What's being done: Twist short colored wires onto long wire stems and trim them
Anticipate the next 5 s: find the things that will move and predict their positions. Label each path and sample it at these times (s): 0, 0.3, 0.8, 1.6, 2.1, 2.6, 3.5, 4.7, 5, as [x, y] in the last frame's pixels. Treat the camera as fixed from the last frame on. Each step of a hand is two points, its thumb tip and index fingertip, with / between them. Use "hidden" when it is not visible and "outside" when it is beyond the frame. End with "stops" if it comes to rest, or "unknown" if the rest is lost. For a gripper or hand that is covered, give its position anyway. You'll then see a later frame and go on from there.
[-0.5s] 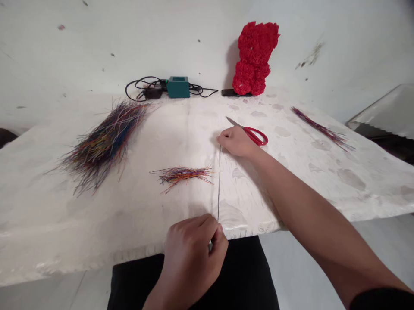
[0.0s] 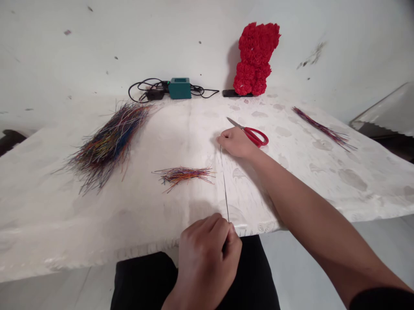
left hand: [224, 228]/[221, 250] [221, 221]/[223, 241] [223, 225]/[227, 254] [224, 233]/[229, 263] [220, 229]/[229, 257] [220, 226]/[233, 254] [225, 232]/[236, 259] [233, 234]/[252, 241] [231, 237]/[250, 244]
right hand: [221, 141]/[227, 145] [222, 140]/[228, 145] [220, 139]/[227, 144] [218, 140]/[226, 144] [219, 136]/[228, 141] [219, 129]/[230, 138] [220, 127]/[233, 135] [217, 130]/[230, 138] [217, 130]/[230, 138]

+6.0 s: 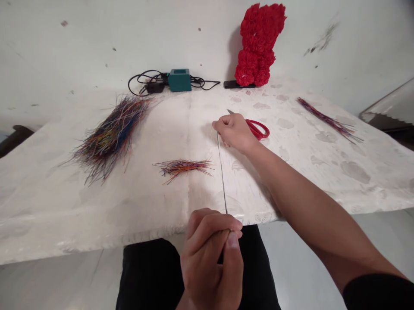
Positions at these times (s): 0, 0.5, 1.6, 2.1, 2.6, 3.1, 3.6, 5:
bunch of long white wires: [223, 177] [216, 174] [220, 165] [219, 167] [209, 167] [184, 140] [186, 136] [196, 122]
left hand: [226, 234]/[245, 246] [215, 231]/[232, 237] [212, 218]/[216, 237] [212, 219]/[219, 240] [203, 212]/[217, 236] [184, 193]/[196, 217] [188, 179]/[199, 192] [187, 179]/[187, 176]
right hand: [214, 125]/[226, 133] [215, 121]/[227, 131] [225, 109]/[236, 122] [223, 113]/[233, 125] [224, 95]/[227, 120] [187, 148]/[198, 160] [175, 176]/[196, 182] [177, 165]/[199, 179]

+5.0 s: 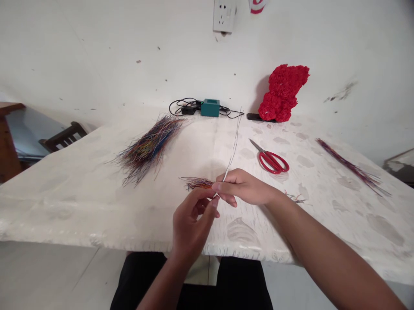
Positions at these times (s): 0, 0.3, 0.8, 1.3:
right hand: [214, 186]/[227, 201] [215, 186]/[231, 203] [213, 194]/[231, 210] [211, 185]/[228, 202]

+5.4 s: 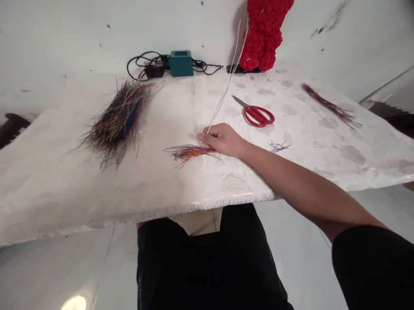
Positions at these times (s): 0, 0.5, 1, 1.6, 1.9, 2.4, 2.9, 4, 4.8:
bunch of long white wires: [230, 82] [235, 79] [234, 80] [220, 83] [218, 84] [224, 84] [242, 84] [268, 67] [267, 66]
right hand: [195, 136]/[209, 149] [197, 132]/[209, 146] [195, 128]/[209, 147] [194, 127]/[209, 145] [193, 128]/[207, 146] [193, 129]/[206, 145] [202, 115]/[207, 136] stops

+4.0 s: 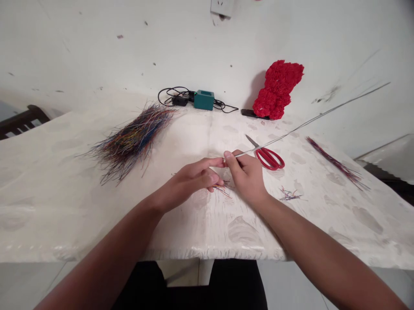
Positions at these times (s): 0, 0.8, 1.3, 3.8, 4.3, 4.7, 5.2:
bunch of long white wires: [301, 127] [301, 126] [262, 131] [179, 178] [201, 179] [216, 179] [198, 169]
left hand: [218, 175]/[226, 163] [216, 175]/[227, 164] [217, 177]/[214, 182] unknown
right hand: [227, 154]/[228, 171] [228, 153]/[228, 170] [216, 163]/[224, 182] [221, 166]/[226, 180] [260, 149]/[253, 150] [216, 178]/[213, 166] [200, 170]/[202, 173]

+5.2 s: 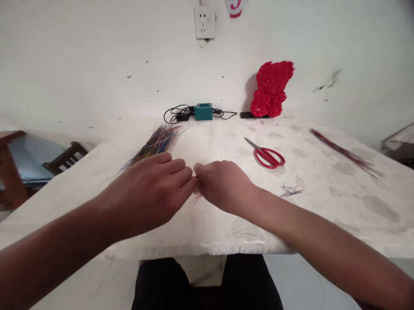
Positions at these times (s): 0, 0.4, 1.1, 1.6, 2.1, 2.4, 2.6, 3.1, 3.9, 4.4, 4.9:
bunch of long white wires: [196, 178] [203, 191] [215, 191] [307, 113] [303, 115] [298, 118] [297, 118] [293, 119] [293, 121] [288, 123] [236, 145]
short thin colored wire: hidden hidden hidden hidden hidden hidden hidden hidden hidden [240, 190] [189, 170]
left hand: [183, 182]/[178, 197] [152, 205]/[148, 227] [150, 191]/[150, 204] [234, 181]/[235, 181] [280, 194]/[279, 193] [281, 189]/[280, 195] [279, 191]/[279, 195] [277, 188]/[280, 188] [279, 197]/[278, 201] [238, 194]/[234, 192] [188, 179]/[195, 177]
right hand: [199, 178]/[202, 181] [200, 181]/[219, 191] [224, 197]/[229, 206] [309, 111]/[301, 127] [303, 115]/[298, 131] [300, 116]/[294, 133] [299, 115]/[292, 133] [294, 119]/[289, 135] [295, 117]/[288, 135] [291, 120]/[286, 138] [237, 150]/[237, 165]

